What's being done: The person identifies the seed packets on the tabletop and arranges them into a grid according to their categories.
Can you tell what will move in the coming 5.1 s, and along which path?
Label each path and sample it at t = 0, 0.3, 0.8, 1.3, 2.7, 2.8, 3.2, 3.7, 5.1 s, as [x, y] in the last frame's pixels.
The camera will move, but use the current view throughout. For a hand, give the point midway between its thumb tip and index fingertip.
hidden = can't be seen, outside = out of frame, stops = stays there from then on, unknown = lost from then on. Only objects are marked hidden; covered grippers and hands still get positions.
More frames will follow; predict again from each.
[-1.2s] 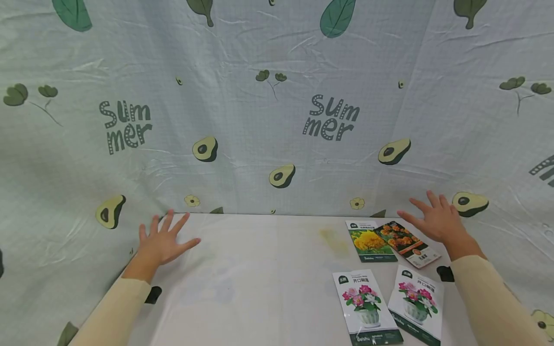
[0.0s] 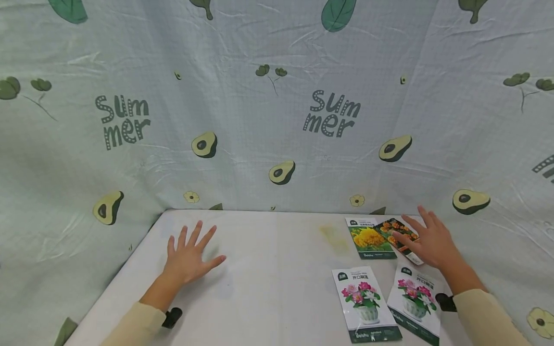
right hand: [397, 226] [394, 232] [391, 240] [387, 250] [389, 274] [390, 275] [393, 279] [393, 284] [394, 286]

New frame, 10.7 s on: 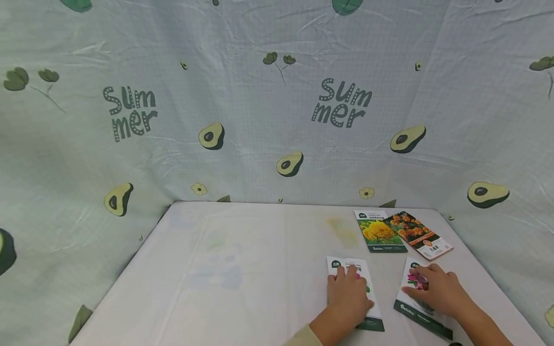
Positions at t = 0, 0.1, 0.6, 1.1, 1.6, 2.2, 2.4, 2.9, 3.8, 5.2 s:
white seed packet with pink flowers: [354, 293] [352, 293] [348, 292] [341, 291] [339, 292] [334, 291] [332, 291] [325, 292] [313, 293] [292, 292]
left hand: [366, 297] [365, 297] [360, 296] [354, 294] [352, 294] [346, 292] [344, 292] [337, 293] [324, 294] [305, 294]

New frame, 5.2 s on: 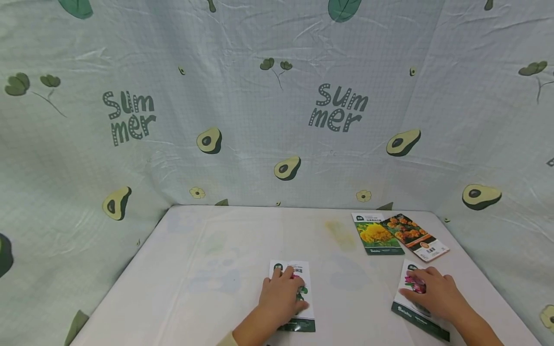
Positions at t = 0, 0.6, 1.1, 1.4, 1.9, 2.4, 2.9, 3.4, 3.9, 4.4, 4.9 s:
white seed packet with pink flowers: [291, 295] [285, 295] [280, 295] [277, 295] [273, 295] stops
left hand: [304, 296] [296, 295] [293, 296] [289, 295] [286, 296] stops
right hand: [400, 284] [400, 284] [400, 284] [399, 284] [400, 284] [400, 284] [399, 284] [402, 284] [396, 285] [393, 284] [389, 284]

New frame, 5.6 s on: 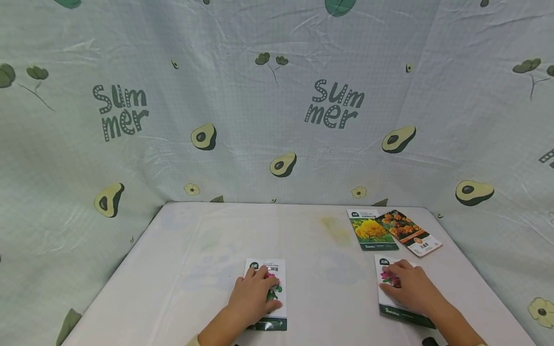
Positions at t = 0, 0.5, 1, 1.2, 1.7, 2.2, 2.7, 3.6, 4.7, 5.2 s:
white seed packet with pink flowers: [403, 290] [397, 290] [391, 289] [388, 289] [379, 289] [372, 289] [364, 288] [355, 289] [346, 291] [341, 291]
right hand: [377, 279] [370, 279] [365, 279] [362, 280] [354, 280] [346, 280] [340, 280] [331, 281] [323, 284] [318, 285]

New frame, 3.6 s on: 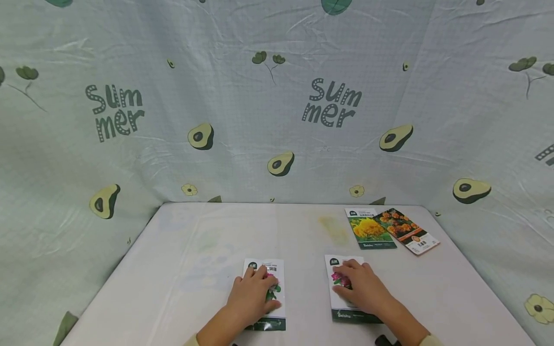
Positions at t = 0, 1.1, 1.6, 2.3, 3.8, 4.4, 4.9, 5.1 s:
white seed packet with pink flowers: [353, 288] [345, 290] [340, 291] [332, 291] [325, 293] stops
right hand: [329, 280] [322, 284] [317, 284] [310, 286] [302, 286] [302, 285] stops

